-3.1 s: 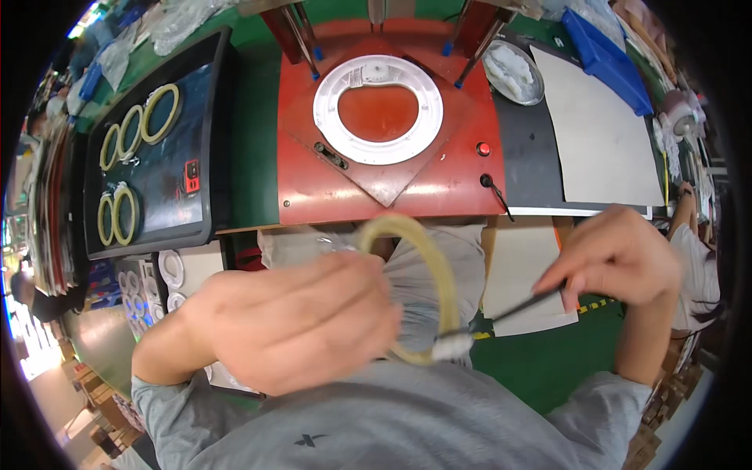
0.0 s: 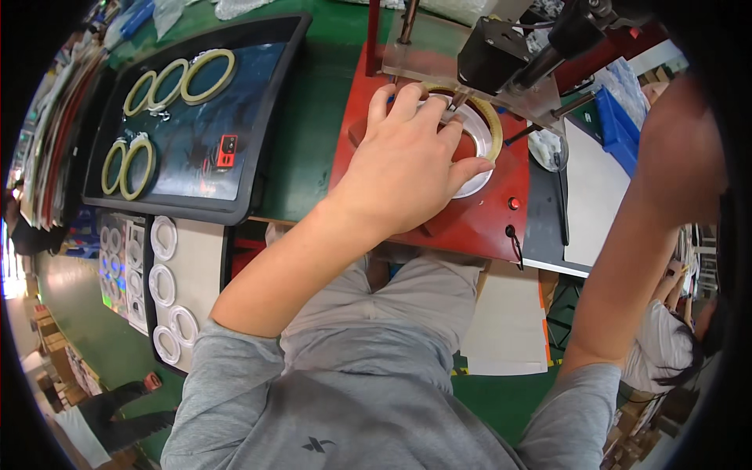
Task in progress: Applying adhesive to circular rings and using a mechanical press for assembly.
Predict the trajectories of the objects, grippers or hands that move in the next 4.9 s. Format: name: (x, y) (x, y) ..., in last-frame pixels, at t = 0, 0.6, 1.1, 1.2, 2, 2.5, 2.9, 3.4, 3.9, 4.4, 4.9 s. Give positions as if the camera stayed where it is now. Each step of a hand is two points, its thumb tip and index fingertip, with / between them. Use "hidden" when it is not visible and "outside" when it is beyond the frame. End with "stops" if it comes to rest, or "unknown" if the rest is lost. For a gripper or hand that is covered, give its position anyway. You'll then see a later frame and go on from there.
yellowish toothed ring: (454, 127) (460, 139) (460, 139) (460, 139) (454, 140) (450, 140) (453, 135) (453, 137) (453, 148) stops
left hand: (475, 164)/(456, 126) (353, 183)/(344, 149) (351, 183)/(343, 152) (355, 184)/(346, 151) (417, 207)/(419, 196) (405, 198)/(408, 191) (407, 189)/(408, 181) (400, 221)/(415, 196) (389, 210)/(406, 179) (392, 174)/(395, 156) (409, 141)/(420, 126)
right hand: (661, 72)/(654, 51) (515, 255)/(534, 211) (519, 243)/(536, 199) (528, 228)/(534, 195) (472, 196)/(466, 174) (463, 192)/(464, 170) (467, 186)/(467, 167) (465, 190)/(464, 169) (453, 202)/(452, 181) (441, 203)/(442, 180) (449, 211)/(444, 182)

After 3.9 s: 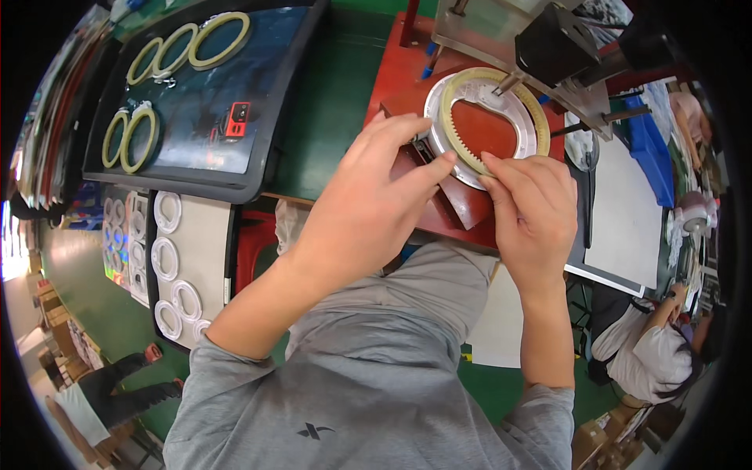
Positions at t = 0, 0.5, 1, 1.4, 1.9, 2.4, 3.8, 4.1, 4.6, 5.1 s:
yellowish toothed ring: (493, 123) (490, 127) (491, 128) (481, 129) (492, 131) (481, 129) (639, 232) (649, 250) stops
white plastic ring housing: (479, 129) (479, 129) (479, 129) (479, 129) (479, 129) (479, 132) (640, 232) (649, 251) stops
white plastic ring housing: (166, 260) (166, 260) (166, 260) (166, 260) (166, 260) (166, 260) (166, 260) (164, 259) (220, 309) (491, 132)
left hand: (419, 187)/(443, 153) (426, 147)/(432, 126) (443, 112)/(455, 97) (446, 109)/(456, 97) (447, 120)/(441, 91) (437, 104)/(416, 78) (202, 244)/(185, 234) (184, 260)/(168, 253) (210, 268)/(235, 221) (482, 196)/(502, 175)
right hand: (486, 181)/(489, 159) (475, 181)/(479, 157) (481, 190)/(479, 159) (479, 129)/(515, 92) (664, 216)/(687, 195) unknown

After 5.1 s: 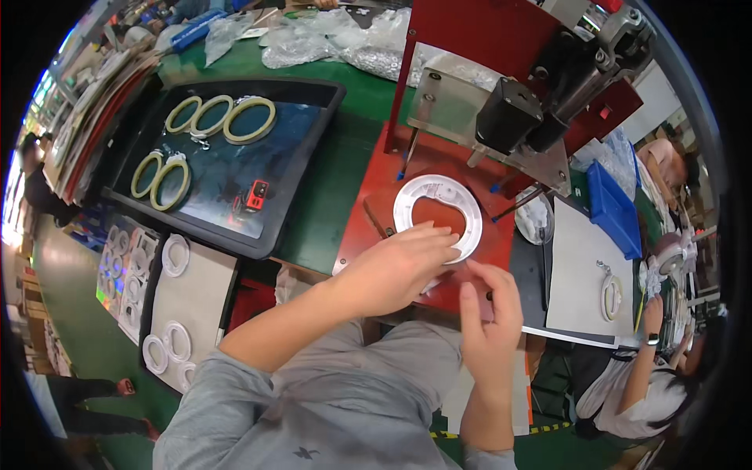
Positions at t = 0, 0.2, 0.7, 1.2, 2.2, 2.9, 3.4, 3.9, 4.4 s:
yellowish toothed ring: (250, 120) (250, 120) (263, 123) (257, 130) (324, 346) (426, 338) (507, 359) (608, 353) (471, 359)
left hand: (439, 270)/(455, 252) (362, 186)/(370, 168) (254, 135)/(229, 123) (283, 133)/(268, 129) (303, 301)/(307, 332) (369, 339)/(373, 295) (452, 381)/(469, 353) (540, 361)/(560, 326) (429, 352)/(455, 331)
right hand: (468, 287)/(474, 265) (414, 292)/(439, 243) (378, 357)/(375, 343) (371, 360)/(365, 348) (307, 404)/(306, 363) (428, 376)/(442, 362) (592, 348)/(562, 373) (665, 400)/(670, 329) (478, 369)/(471, 377)

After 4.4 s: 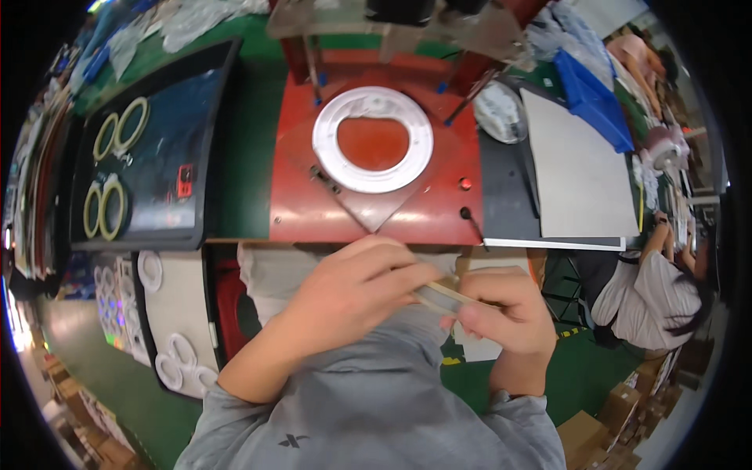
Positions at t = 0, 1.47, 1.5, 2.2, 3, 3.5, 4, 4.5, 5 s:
yellowish toothed ring: (452, 300) (397, 292) (401, 291) (425, 291) (366, 262) (373, 270) (385, 287) (396, 291) (415, 321)
black adhesive brush: (528, 174) (528, 174) (528, 174) (528, 174) (528, 174) (515, 161) (520, 124) (541, 196) (470, 262)
left hand: (401, 300)/(424, 269) (377, 324)/(389, 291) (381, 325)/(393, 292) (364, 303)/(369, 268) (314, 255)/(344, 240) (316, 275)/(327, 249) (327, 282)/(333, 254) (317, 284)/(330, 248) (336, 296)/(347, 257)
right hand: (459, 315)/(456, 323) (418, 316)/(439, 324) (409, 312)/(434, 321) (508, 276)/(491, 310) (521, 230)/(431, 234) (519, 173)/(528, 171) (525, 130)/(527, 132) (554, 207)/(543, 201) (489, 277)/(492, 254)

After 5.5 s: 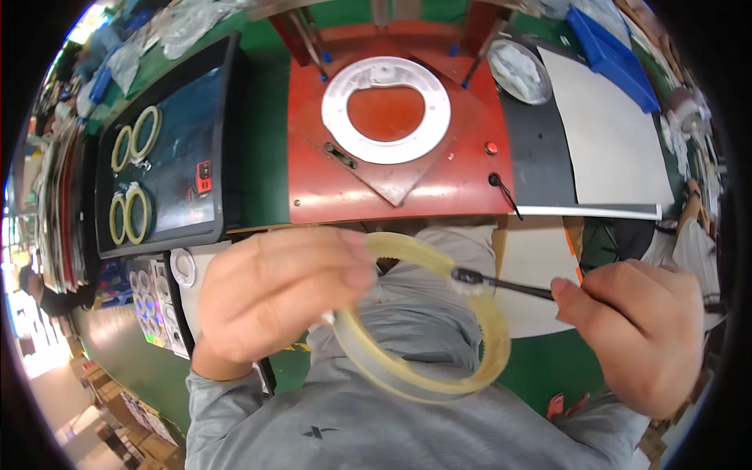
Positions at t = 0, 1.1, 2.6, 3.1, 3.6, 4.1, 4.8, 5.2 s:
yellowish toothed ring: (417, 317) (366, 206) (405, 89) (406, 85) (397, 85) (374, 83) (396, 86) (396, 86)
black adhesive brush: (543, 293) (552, 124) (555, 131) stops
left hand: (342, 294)/(354, 266) (298, 226)/(295, 198) (434, 123)/(410, 89) (429, 119)/(402, 84) (417, 117)/(388, 88) (346, 121)/(346, 85) (307, 172)/(292, 139) (329, 167)/(318, 135)
right hand: (581, 325)/(576, 293) (565, 149)/(565, 141) unknown

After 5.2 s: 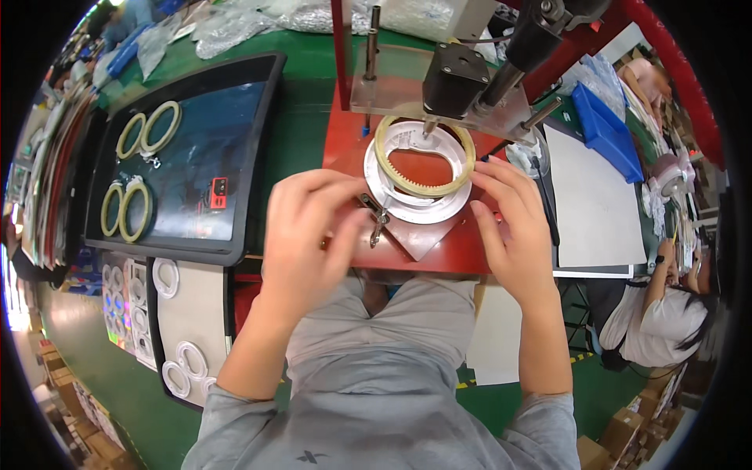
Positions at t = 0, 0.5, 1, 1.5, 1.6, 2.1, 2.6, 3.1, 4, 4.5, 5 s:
yellowish toothed ring: (425, 150) (417, 156) (421, 156) (420, 157) (419, 157) (429, 161) (419, 169) (424, 166) (416, 173) (418, 170) (411, 256)
white plastic ring housing: (418, 172) (418, 172) (418, 172) (418, 172) (418, 172) (418, 172) (418, 172) (418, 172) (418, 172) (420, 173) (408, 254)
left hand: (357, 215)/(357, 185) (397, 222)/(403, 215) (382, 214)/(385, 205) (382, 222)/(390, 207) (374, 230)/(387, 208) (373, 230)/(388, 209) (370, 217)/(375, 195) (381, 168)/(386, 151) (380, 171)/(373, 151) (373, 157)/(353, 138) (384, 309)/(380, 268)
right hand: (480, 207)/(477, 177) (448, 202)/(440, 186) (434, 204)/(433, 186) (434, 204)/(434, 185) (435, 204)/(434, 185) (432, 215)/(429, 195) (419, 217)/(418, 199) (420, 219)/(418, 201) (442, 182)/(457, 142) unknown

